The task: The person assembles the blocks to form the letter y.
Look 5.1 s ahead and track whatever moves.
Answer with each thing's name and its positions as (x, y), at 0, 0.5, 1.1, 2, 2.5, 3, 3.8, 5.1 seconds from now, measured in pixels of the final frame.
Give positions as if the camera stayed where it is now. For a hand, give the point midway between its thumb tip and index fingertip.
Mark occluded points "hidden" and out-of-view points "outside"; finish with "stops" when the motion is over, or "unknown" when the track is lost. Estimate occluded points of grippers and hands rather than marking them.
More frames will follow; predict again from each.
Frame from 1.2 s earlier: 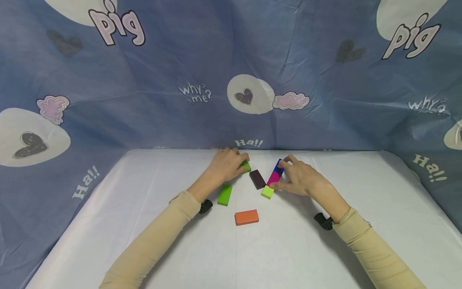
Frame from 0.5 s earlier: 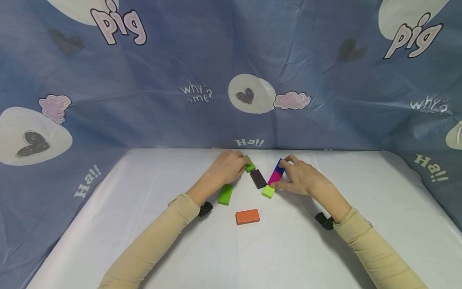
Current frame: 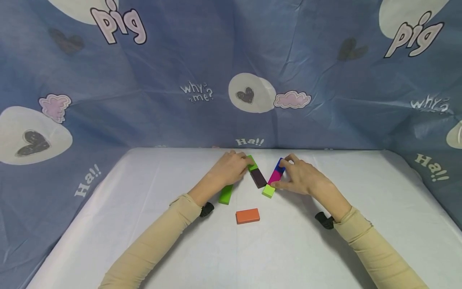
orange rectangular block: (248, 216) (248, 216) (248, 216) (251, 212) (257, 208) (260, 206) (263, 203) (263, 203)
left hand: (246, 167) (246, 169) (243, 193) (247, 214) (252, 215) (254, 216) (258, 214) (254, 208)

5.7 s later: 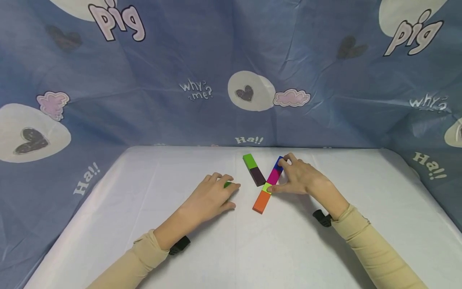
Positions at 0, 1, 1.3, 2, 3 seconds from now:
green rectangular block: (226, 188) (227, 193) (235, 200) (248, 221) (256, 224)
left hand: (233, 197) (227, 194) (234, 200) (248, 222) (254, 226)

